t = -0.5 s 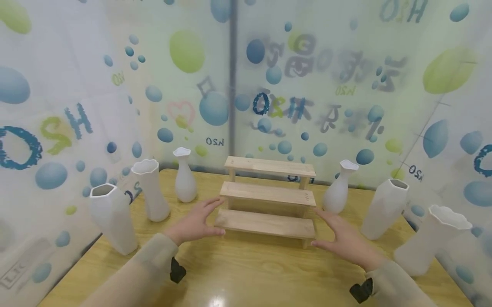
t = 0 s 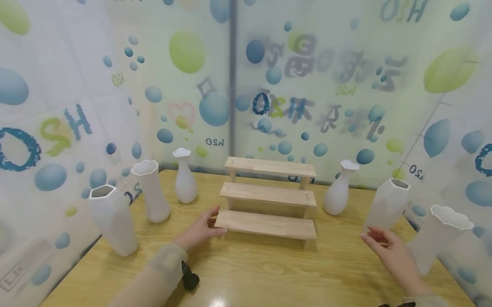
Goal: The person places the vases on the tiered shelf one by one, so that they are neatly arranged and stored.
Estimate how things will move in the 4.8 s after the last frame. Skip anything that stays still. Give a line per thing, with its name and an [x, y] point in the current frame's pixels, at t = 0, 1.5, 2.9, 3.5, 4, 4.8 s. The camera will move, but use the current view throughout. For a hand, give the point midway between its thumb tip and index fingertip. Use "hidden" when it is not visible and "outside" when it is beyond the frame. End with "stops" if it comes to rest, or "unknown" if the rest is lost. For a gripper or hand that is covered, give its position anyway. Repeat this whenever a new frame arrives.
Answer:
white scalloped-rim vase: [430, 240] [431, 239] [428, 237] [419, 232] [405, 227] [379, 219]
right hand: [362, 231] [422, 239] [421, 238] [413, 233] [397, 225] [371, 220]

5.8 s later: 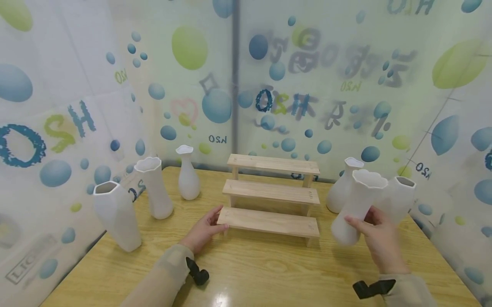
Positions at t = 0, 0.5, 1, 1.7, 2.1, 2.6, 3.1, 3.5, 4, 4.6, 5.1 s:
white scalloped-rim vase: [357, 207] [345, 204] [333, 201] [318, 198] [309, 196] [299, 195] [293, 195] [289, 196] stops
right hand: [350, 206] [338, 203] [326, 202] [311, 198] [302, 198] [293, 197] [287, 196] [283, 196] [279, 196] [281, 198] [300, 208]

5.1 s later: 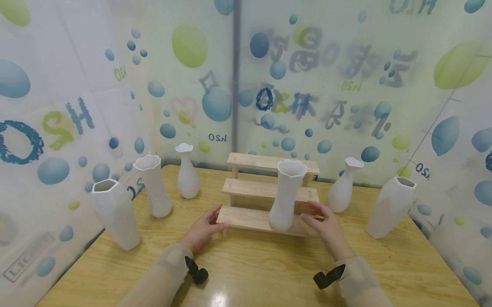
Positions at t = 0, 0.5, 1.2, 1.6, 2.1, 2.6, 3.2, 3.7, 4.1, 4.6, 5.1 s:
white faceted vase: [116, 214] [116, 214] [116, 214] [116, 214] [115, 213] [116, 213] [128, 207] [150, 202] [170, 198] [192, 191] [207, 190]
left hand: [221, 214] [221, 214] [180, 195] [120, 192] [104, 209] [114, 208] [128, 204] [153, 198] [172, 195] [193, 190] [207, 189]
right hand: [300, 208] [310, 219] [307, 223] stops

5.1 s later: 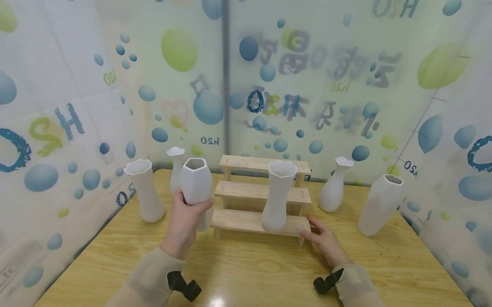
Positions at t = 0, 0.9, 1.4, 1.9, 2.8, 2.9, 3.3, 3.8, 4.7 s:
white faceted vase: [198, 193] [218, 191] [228, 190] [235, 190] [245, 189] [245, 189] [247, 190] stops
left hand: [199, 192] [218, 191] [227, 189] [234, 189] [245, 187] [245, 187] [247, 187] stops

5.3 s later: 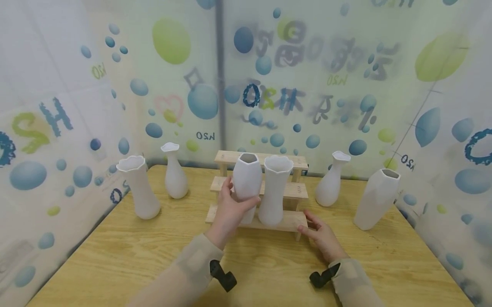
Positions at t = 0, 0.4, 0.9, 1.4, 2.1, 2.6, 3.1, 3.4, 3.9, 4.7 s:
white scalloped-rim vase: [141, 188] [141, 188] [141, 188] [140, 187] [140, 186] [140, 186] [140, 186] [142, 188] [146, 189] [181, 176]
left hand: [239, 186] [204, 186] [149, 190] [133, 192] [137, 187] [138, 187] [139, 187] [140, 189] [146, 191] [181, 177]

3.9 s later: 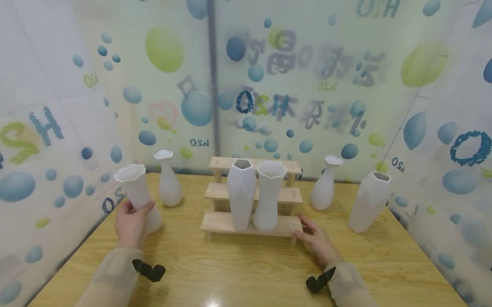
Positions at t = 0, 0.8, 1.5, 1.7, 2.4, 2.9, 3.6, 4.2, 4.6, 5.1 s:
white scalloped-rim vase: [139, 197] [175, 182] [195, 174] [197, 173] [207, 166] [215, 164] [225, 161] [231, 159] stops
left hand: [140, 198] [175, 184] [194, 178] [197, 175] [206, 167] [215, 165] [223, 163] [229, 164] stops

